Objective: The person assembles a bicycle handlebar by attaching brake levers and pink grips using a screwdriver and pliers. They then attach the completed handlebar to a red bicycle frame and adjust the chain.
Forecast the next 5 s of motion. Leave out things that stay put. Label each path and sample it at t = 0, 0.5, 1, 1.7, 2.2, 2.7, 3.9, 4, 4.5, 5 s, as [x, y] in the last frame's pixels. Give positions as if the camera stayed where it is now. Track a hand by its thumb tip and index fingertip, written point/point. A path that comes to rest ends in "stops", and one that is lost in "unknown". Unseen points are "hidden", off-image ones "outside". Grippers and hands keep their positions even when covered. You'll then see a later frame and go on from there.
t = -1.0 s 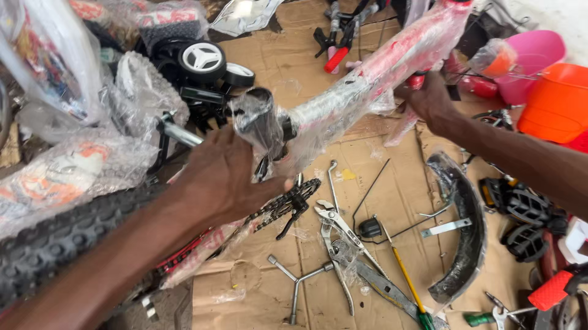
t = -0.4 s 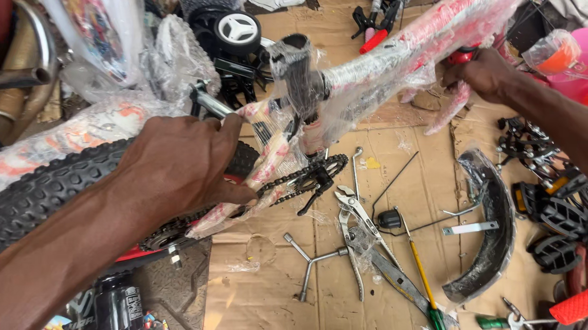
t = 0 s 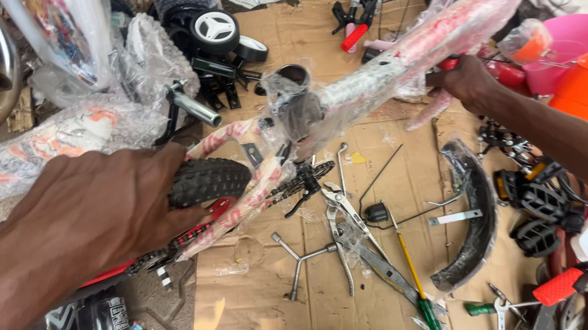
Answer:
plastic-wrapped red bicycle frame with rear wheel: [280, 156] [322, 133] [359, 126] [338, 137] [275, 124] [357, 108] [364, 106] [370, 108] [362, 108] [365, 106]
left hand: [193, 215]/[157, 162] [182, 193]/[187, 143] [286, 175]/[280, 142] [241, 188]/[227, 131] [138, 214]/[143, 164] [251, 146]/[250, 113] [306, 100]/[276, 72] [307, 101]/[277, 71] [307, 97]/[280, 73] [310, 95]/[286, 56]
right hand: [427, 85]/[429, 73] [481, 51]/[484, 50] [493, 55]/[494, 42] [480, 47]/[485, 37] [462, 29]/[464, 24] [496, 24]/[502, 20] [417, 159]/[401, 167] [399, 170]/[375, 186] [387, 150]/[374, 155] [407, 135]/[403, 138]

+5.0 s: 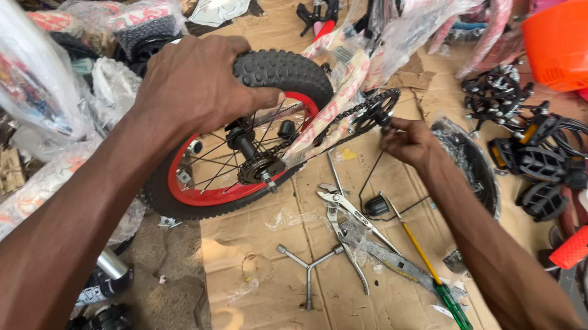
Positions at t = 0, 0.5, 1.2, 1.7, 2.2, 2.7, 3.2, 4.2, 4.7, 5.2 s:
plastic-wrapped red bicycle frame with rear wheel: [338, 101] [334, 94] [337, 98] [340, 92] [337, 96] [331, 91] [328, 93] [336, 90] [334, 111] [335, 118]
left hand: [276, 99]/[243, 61] [273, 95]/[241, 72] [279, 98]/[244, 64] [280, 94]/[242, 57] [278, 90]/[240, 56] [274, 86]/[240, 41] [270, 90]/[233, 39] [273, 89]/[237, 54] [282, 100]/[240, 76] [285, 104]/[243, 83]
right hand: [392, 119]/[388, 122] [382, 107]/[402, 101] [363, 128]/[368, 126] [366, 132]/[382, 124] [372, 135]/[380, 135] [365, 164]/[371, 165] [382, 154]/[388, 155] [346, 182]/[346, 177] [292, 166]/[283, 179] [293, 180]/[284, 184]

